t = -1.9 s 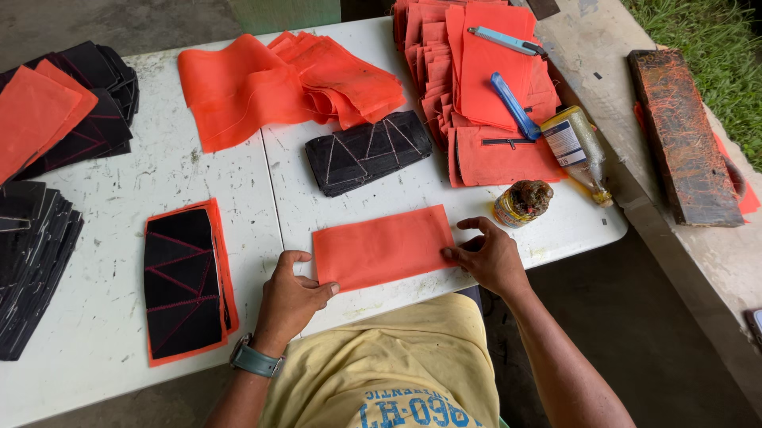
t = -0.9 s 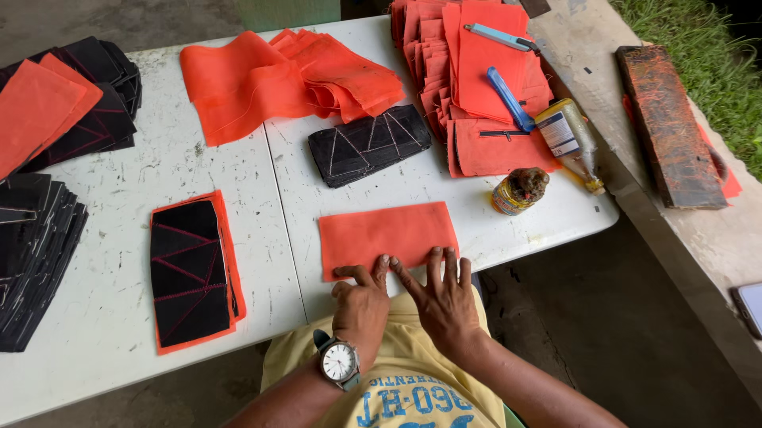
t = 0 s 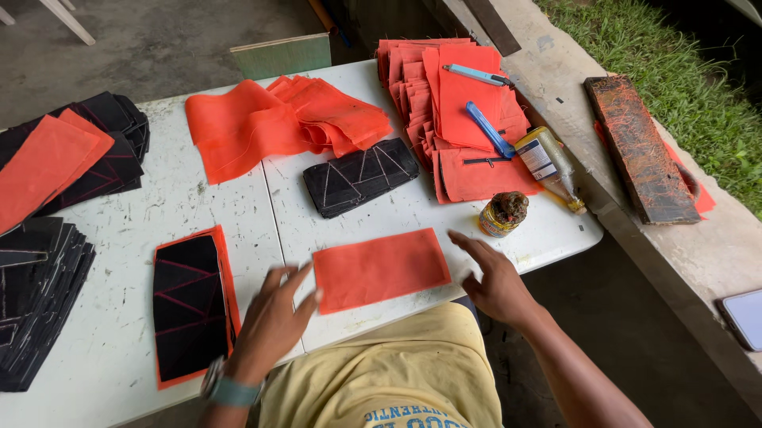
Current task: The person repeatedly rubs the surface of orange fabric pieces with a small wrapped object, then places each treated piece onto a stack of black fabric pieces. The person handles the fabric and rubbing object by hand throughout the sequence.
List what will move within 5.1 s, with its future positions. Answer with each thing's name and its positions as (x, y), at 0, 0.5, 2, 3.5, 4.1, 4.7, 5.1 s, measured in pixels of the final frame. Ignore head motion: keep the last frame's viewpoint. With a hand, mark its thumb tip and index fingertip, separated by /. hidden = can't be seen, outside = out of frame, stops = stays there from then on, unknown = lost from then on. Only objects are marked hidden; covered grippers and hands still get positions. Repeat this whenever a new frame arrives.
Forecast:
orange fabric rectangle with black backing: (381, 270) (380, 263) (384, 252) (378, 267) (364, 271) stops
left hand: (319, 292)/(309, 263) (379, 262)/(376, 239) (350, 235)/(339, 212) (329, 228)/(318, 222) (385, 279)/(383, 266) (391, 285)/(384, 268) (387, 286)/(391, 264)
right hand: (472, 280)/(451, 232) (397, 251)/(398, 230) (361, 263)/(358, 239) (394, 268)/(396, 231) (421, 232)/(428, 205) (399, 251)/(395, 239) (412, 239)/(418, 224)

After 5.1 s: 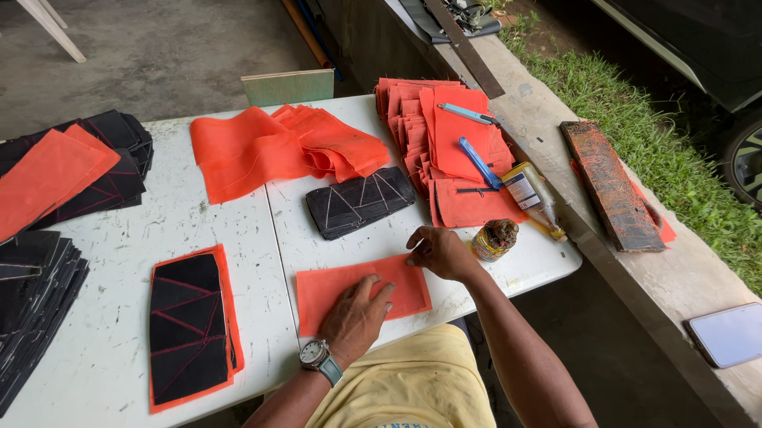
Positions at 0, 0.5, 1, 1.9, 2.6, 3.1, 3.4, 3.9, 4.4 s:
orange fabric rectangle with black backing: (362, 295) (361, 295) (369, 292) (374, 274) stops
left hand: (387, 308)/(390, 286) (404, 301)/(398, 297) (412, 287)/(409, 254) (451, 278)/(446, 272) (453, 271)/(448, 269) (438, 279)/(436, 270) (428, 290)/(421, 288) (369, 302)/(373, 322) (404, 269)/(403, 259)
right hand: (409, 264)/(414, 250) (408, 265)/(413, 249) (443, 243)/(430, 237) (466, 261)/(457, 247) (466, 265)/(436, 244) (452, 274)/(430, 247) (432, 287)/(430, 250) (468, 258)/(436, 251) (410, 316)/(403, 255)

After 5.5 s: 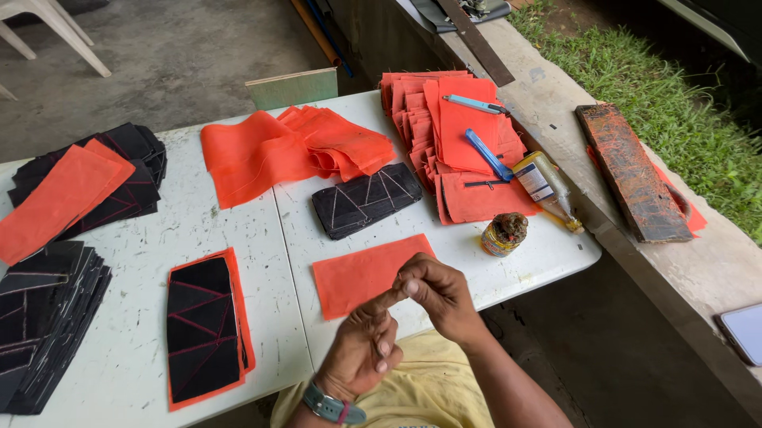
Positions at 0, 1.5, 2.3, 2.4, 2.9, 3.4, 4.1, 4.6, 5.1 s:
orange fabric rectangle with black backing: (376, 275) (371, 272) (385, 259) (388, 262) (387, 262) (393, 265) (380, 283) (385, 270) (388, 267)
small yellow jar with brown wrapped top: (504, 234) (504, 234) (504, 234) (504, 234) (411, 252) (389, 277) (419, 260) (439, 223) (396, 264)
left hand: (383, 311)/(399, 298) (380, 282)/(378, 264) (391, 289)/(355, 259) (393, 279)/(358, 263) (368, 300)/(373, 258) (356, 309)/(380, 260) (348, 315)/(372, 274) (351, 316)/(372, 271) (354, 311)/(377, 274)
right hand: (407, 284)/(402, 289) (375, 272)/(378, 241) (485, 258)/(530, 220) (488, 256)/(540, 214) (416, 267)/(423, 220) (385, 297)/(393, 251) (430, 257)/(440, 215) (432, 260)/(442, 219) (392, 302)/(390, 260)

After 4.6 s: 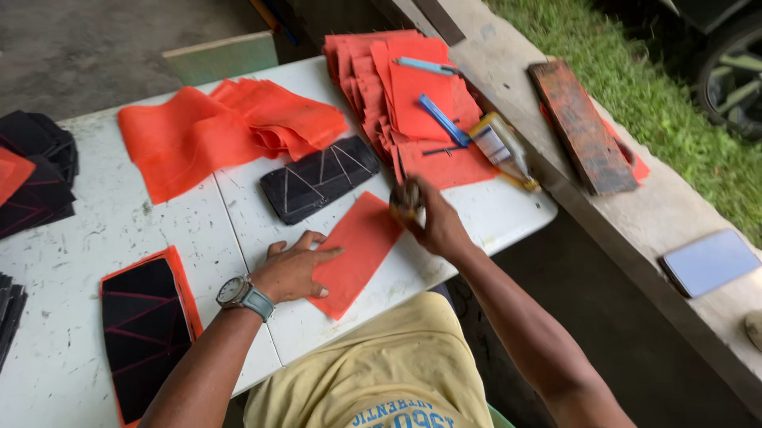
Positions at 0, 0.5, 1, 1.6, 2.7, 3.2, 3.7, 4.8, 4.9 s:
orange fabric rectangle with black backing: (354, 253) (357, 250) (355, 255) (353, 254) (344, 263) (338, 252) (338, 263) (353, 282) (345, 275)
small yellow jar with brown wrapped top: (406, 202) (365, 247) (343, 274) (412, 213) (432, 232) (378, 198) (405, 262) (412, 257) (391, 280)
left hand: (321, 304)/(340, 255) (325, 298)/(346, 258) (323, 293)/(343, 256) (319, 297)/(342, 256) (344, 286)/(350, 255) (356, 283)/(355, 251) (354, 281)/(358, 247) (338, 296)/(341, 259) (331, 285)/(338, 245)
right hand: (402, 239)/(409, 197) (363, 286)/(358, 243) (353, 309)/(339, 268) (403, 238)/(419, 194) (421, 259)/(444, 208) (380, 228)/(385, 181) (402, 267)/(407, 214) (409, 281)/(445, 206) (389, 302)/(417, 226)

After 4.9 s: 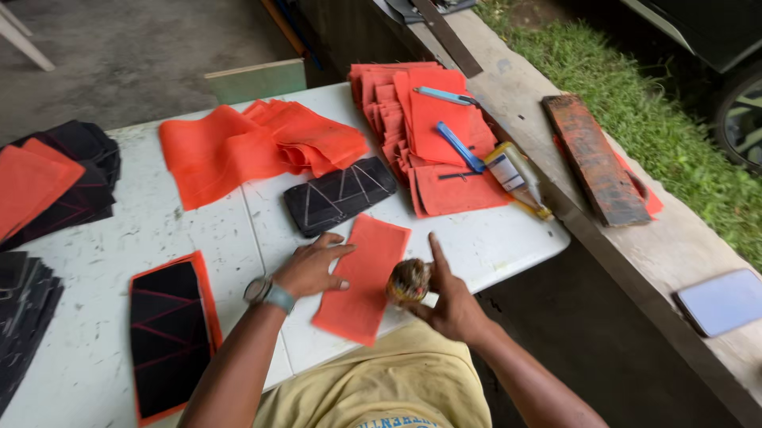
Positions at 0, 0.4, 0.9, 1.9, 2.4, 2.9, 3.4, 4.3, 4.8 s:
orange fabric rectangle with black backing: (363, 278) (365, 264) (365, 266) (365, 267) (365, 266) (371, 267) (365, 267) (342, 264) (338, 261)
small yellow jar with brown wrapped top: (408, 283) (402, 224) (402, 227) (411, 206) (393, 233) (363, 300) (416, 221) (397, 216) (394, 245)
left hand: (349, 286)/(357, 248) (341, 282)/(362, 240) (342, 283)/(363, 236) (337, 293)/(359, 236) (339, 290)/(361, 234) (341, 296)/(362, 238) (339, 298)/(363, 241) (363, 286)/(362, 254) (361, 282)/(363, 247)
right hand: (405, 305)/(435, 231) (396, 252)/(401, 205) (402, 239)/(405, 195) (409, 229)/(420, 183) (393, 260)/(394, 216) (368, 314)/(357, 272) (407, 248)/(421, 203) (391, 238)/(402, 194) (402, 275)/(403, 228)

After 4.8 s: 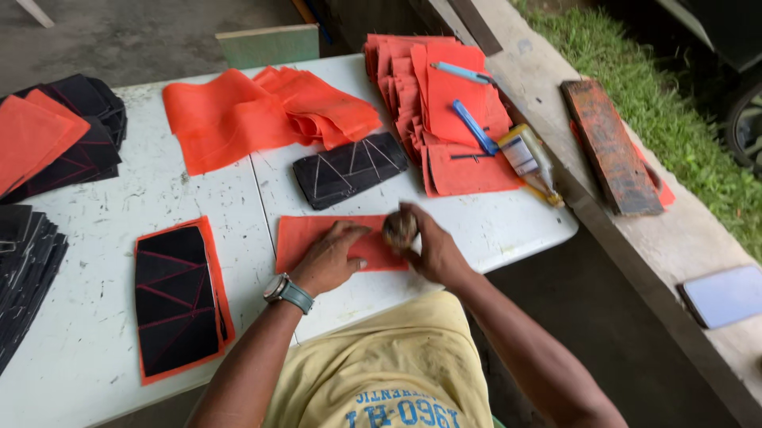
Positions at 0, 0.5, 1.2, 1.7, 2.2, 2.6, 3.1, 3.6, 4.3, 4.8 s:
orange fabric rectangle with black backing: (342, 244) (341, 245) (347, 268) (387, 260) (372, 242) (367, 249) (376, 248) (382, 246) (356, 258) (273, 271)
small yellow jar with brown wrapped top: (400, 231) (410, 259) (458, 260) (453, 243) (351, 282) (401, 220) (493, 206) (514, 199) (508, 205) (508, 205)
left hand: (364, 266)/(368, 232) (365, 265)/(372, 236) (357, 301)/(347, 265) (369, 282)/(374, 251) (347, 256)/(361, 223) (346, 256)/(358, 227) (350, 250)/(370, 224) (338, 266)/(337, 251) (328, 265)/(326, 248) (242, 317)/(218, 282)
right hand: (406, 261)/(411, 215) (400, 266)/(412, 214) (445, 284)/(473, 224) (441, 264)/(499, 203) (363, 308)/(358, 255) (399, 239)/(414, 193) (470, 221)/(516, 175) (488, 220)/(546, 174) (561, 219)/(561, 225) (478, 217)/(472, 216)

